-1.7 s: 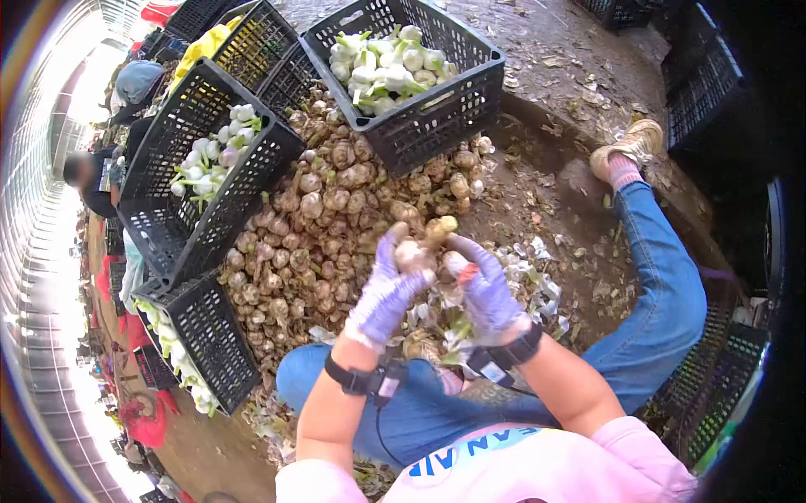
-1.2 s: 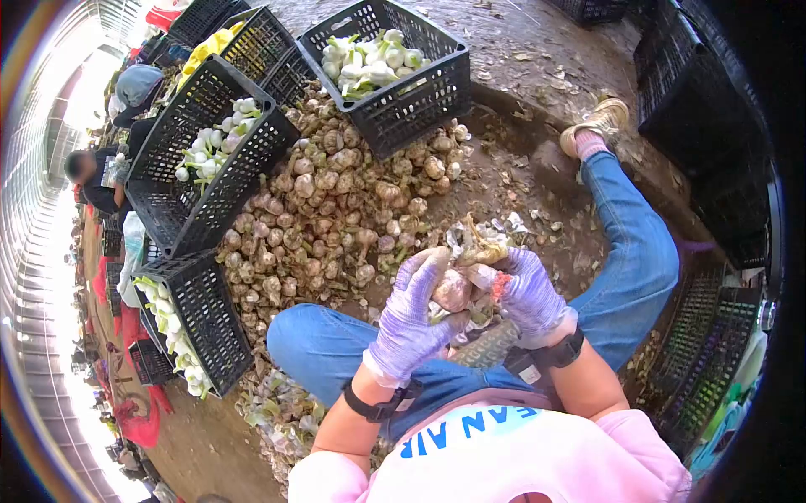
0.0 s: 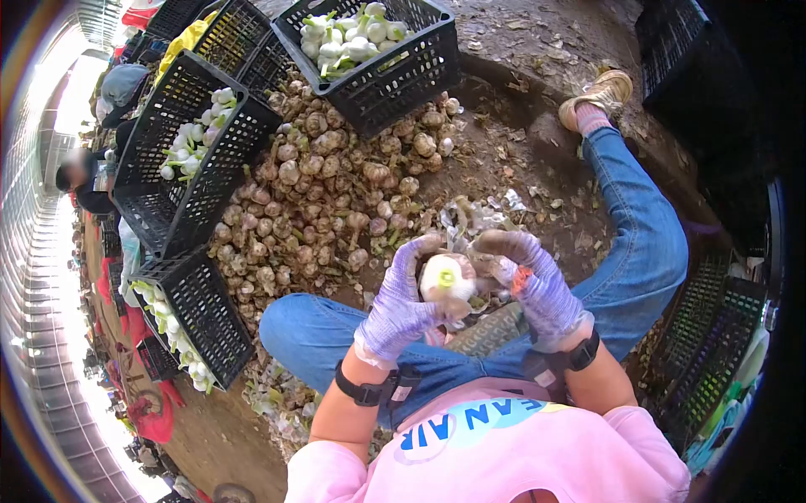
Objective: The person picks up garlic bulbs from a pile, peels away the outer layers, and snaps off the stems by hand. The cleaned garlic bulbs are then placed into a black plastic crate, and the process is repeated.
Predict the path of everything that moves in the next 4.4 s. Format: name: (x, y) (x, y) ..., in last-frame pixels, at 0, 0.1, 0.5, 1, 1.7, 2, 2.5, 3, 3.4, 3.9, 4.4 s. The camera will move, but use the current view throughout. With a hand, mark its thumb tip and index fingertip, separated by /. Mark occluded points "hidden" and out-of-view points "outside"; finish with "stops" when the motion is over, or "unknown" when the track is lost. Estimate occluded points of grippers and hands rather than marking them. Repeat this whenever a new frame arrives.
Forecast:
garlic bulb: (446, 278) (451, 282) (447, 271) (460, 279) (453, 249) (448, 199) hidden hidden hidden hidden hidden
garlic bulb: hidden hidden hidden hidden hidden hidden (382, 169) (438, 185) (465, 251) (461, 259) (449, 268)
left hand: (466, 310)/(440, 238) (476, 319)/(455, 249) (460, 297)/(438, 235) (444, 302)/(441, 269) (425, 248)/(432, 227) (419, 194)/(421, 181) (393, 174)/(373, 160) (441, 212)/(406, 165) (496, 301)/(442, 214) (468, 290)/(460, 239) (414, 257)/(469, 276)
right hand: (498, 259)/(493, 239) (483, 273)/(479, 255) (476, 286)/(480, 268) (519, 226)/(518, 223) (478, 248)/(474, 222) (476, 249)/(470, 241) (489, 221)/(483, 218) (455, 239)/(451, 214) (495, 250)/(486, 237) (498, 259)/(485, 251) (489, 272)/(480, 253)

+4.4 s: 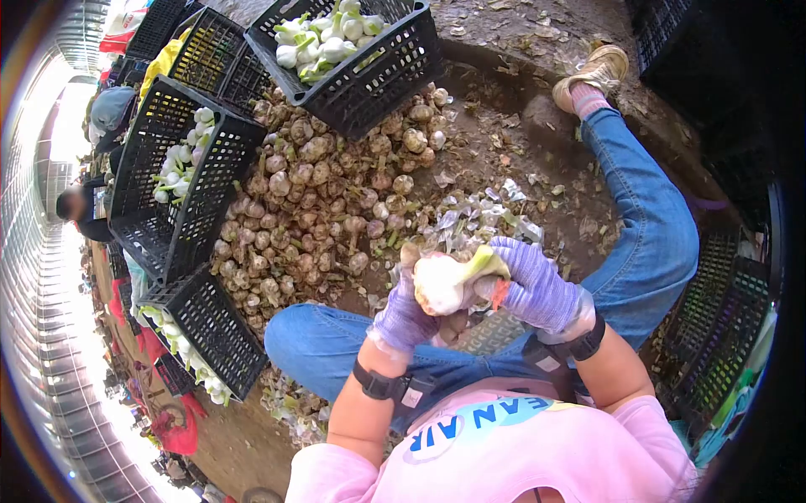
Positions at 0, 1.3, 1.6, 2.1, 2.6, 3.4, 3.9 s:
garlic bulb: (440, 283) (443, 268) (443, 259) (439, 244) (437, 184) hidden hidden
garlic bulb: hidden hidden hidden hidden hidden (419, 135) (463, 254)
left hand: (402, 274)/(464, 286) (419, 268)/(439, 247) (408, 259)/(425, 245) (413, 246)/(415, 226) (411, 174)/(409, 164) (427, 144)/(409, 129) (487, 303)/(441, 218)
right hand: (481, 286)/(470, 266) (480, 287)/(471, 243) (532, 212)/(525, 187) (523, 211)/(522, 200) (514, 192)/(508, 196) (485, 224)/(482, 220) (493, 242)/(481, 223)

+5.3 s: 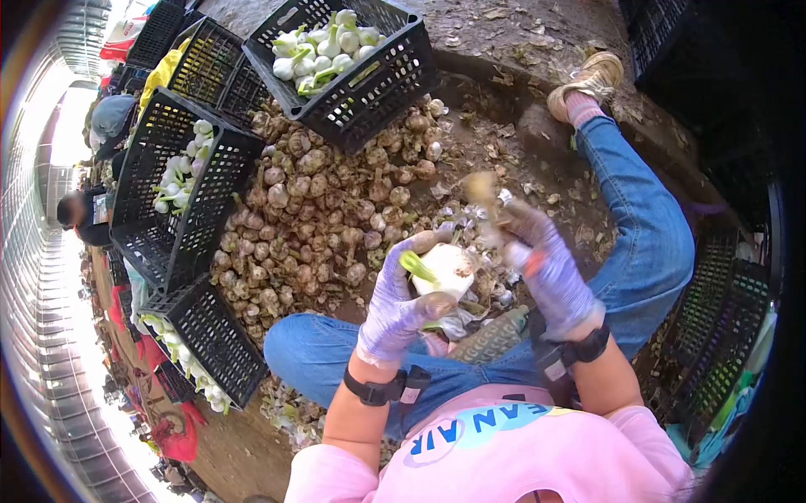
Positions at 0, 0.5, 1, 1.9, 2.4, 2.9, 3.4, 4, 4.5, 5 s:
garlic bulb: (445, 272) (456, 273) (456, 284) (410, 246) (343, 135) hidden hidden hidden hidden hidden
small garlic bulb: hidden hidden hidden hidden hidden hidden (415, 205) (460, 299) (447, 290) (465, 288)
left hand: (442, 304)/(439, 239) (460, 303)/(442, 254) (437, 295)/(431, 259) (396, 255)/(411, 237) (313, 158)/(326, 145) (390, 209)/(383, 201) (428, 212)/(416, 193) (480, 333)/(460, 273) (418, 267)/(459, 266) (487, 318)/(454, 260)
right hand: (508, 247)/(507, 216) (487, 276)/(483, 263) (527, 231)/(518, 224) (462, 290)/(448, 281) (463, 281)/(459, 279) (474, 248)/(466, 228) (469, 235)/(467, 215) (481, 290)/(473, 274) (479, 296)/(476, 275) (488, 278)/(478, 262)

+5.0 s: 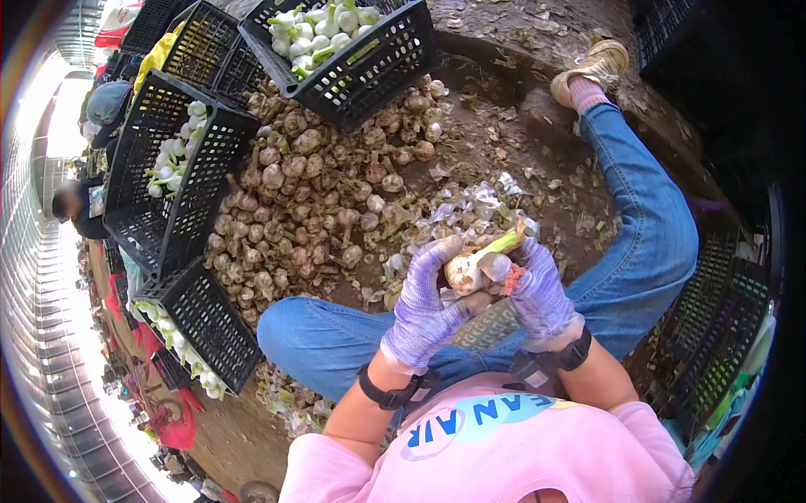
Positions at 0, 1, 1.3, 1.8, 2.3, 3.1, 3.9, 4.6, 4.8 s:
small garlic bulb: (466, 272) (450, 279) (454, 268) (457, 281) (413, 271) (300, 306) (353, 217) (349, 324) (358, 360)
garlic bulb: hidden hidden hidden hidden hidden hidden hidden (351, 295) (361, 331)
left hand: (488, 304)/(454, 242) (422, 272)/(451, 249) (447, 260)/(440, 238) (442, 297)/(456, 244) (385, 269)/(399, 237) (258, 303)/(283, 286) (355, 215)/(345, 205) (388, 320)/(328, 277) (403, 355)/(334, 306)
right hand: (490, 261)/(480, 244) (485, 286)/(478, 263) (483, 273)/(488, 238) (526, 260)/(485, 244) (588, 211)/(560, 190) (454, 336)/(444, 319) (408, 257)/(402, 246) (356, 289)/(354, 264) (375, 322)/(369, 296)

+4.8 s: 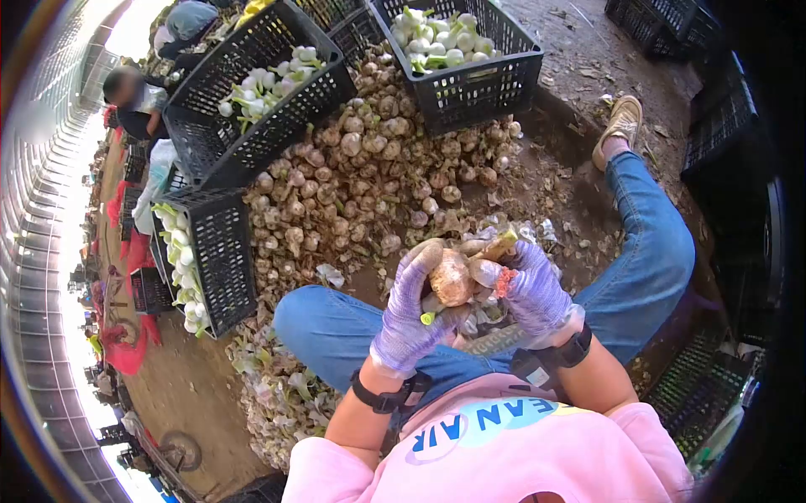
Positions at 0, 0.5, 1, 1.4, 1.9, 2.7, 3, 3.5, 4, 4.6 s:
small garlic bulb: (433, 306) (447, 334) (459, 319) (450, 297) (425, 291) (390, 199) (399, 250) (450, 262) (460, 306) (450, 302)
garlic bulb: (452, 277) (471, 293) (476, 272) (477, 261) (435, 258) hidden hidden hidden hidden hidden
garlic bulb: (390, 244) (390, 244) (390, 244) (390, 244) (390, 244) (390, 244) (410, 247) (461, 256) (470, 284) (470, 279)
left hand: (471, 314)/(437, 247) (429, 277)/(481, 279) (469, 290)/(465, 243) (454, 269)/(453, 249) (402, 255)/(426, 239) (399, 175)/(392, 172) (406, 244)/(393, 235) (472, 260)/(456, 210) (475, 292)/(476, 248) (463, 262)/(473, 248)
right hand: (480, 265)/(470, 248) (507, 309)/(498, 287) (514, 278)/(505, 251) (492, 308)/(488, 278) (576, 233)/(576, 215) (492, 241)/(490, 236) (489, 238)/(488, 231) (496, 230)/(487, 211) (506, 264)/(494, 256) (541, 250)/(514, 247)

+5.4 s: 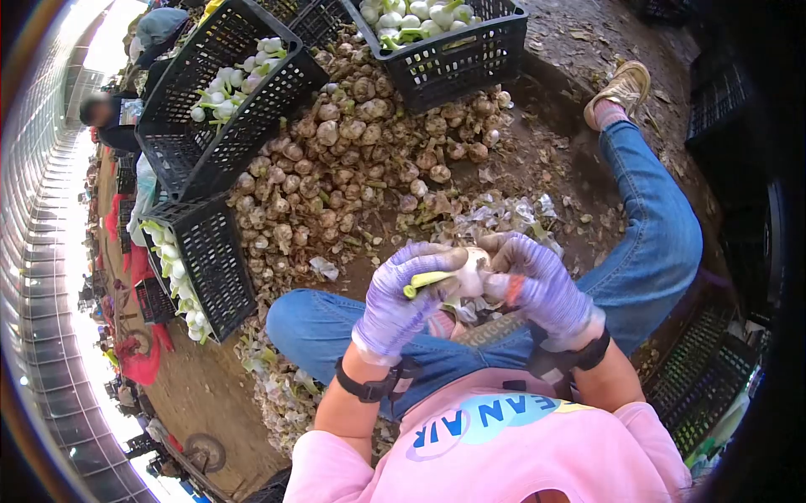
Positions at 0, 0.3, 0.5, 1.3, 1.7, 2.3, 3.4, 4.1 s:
small garlic bulb: (426, 297) (422, 302) (420, 281) (436, 265) (393, 169) (432, 228) (435, 313) (441, 307)
garlic bulb: (469, 270) (445, 269) (427, 234) (459, 243) hidden hidden hidden hidden
purplish garlic bulb: (408, 202) (408, 202) (408, 202) (408, 202) (408, 202) (432, 202) (452, 275) (460, 273)
left hand: (453, 286)/(456, 257) (413, 276)/(416, 238) (395, 250)/(408, 233) (436, 227)/(441, 213) (396, 140)/(387, 134) (448, 206)/(429, 186) (464, 304)/(448, 251) (457, 279)/(446, 251)
right hand: (491, 285)/(488, 267) (524, 256)/(501, 251) (566, 222)/(562, 212) (517, 235)/(507, 229) (486, 231)/(486, 224) (481, 219)/(476, 208) (483, 269)/(474, 251) (484, 283)/(482, 263)

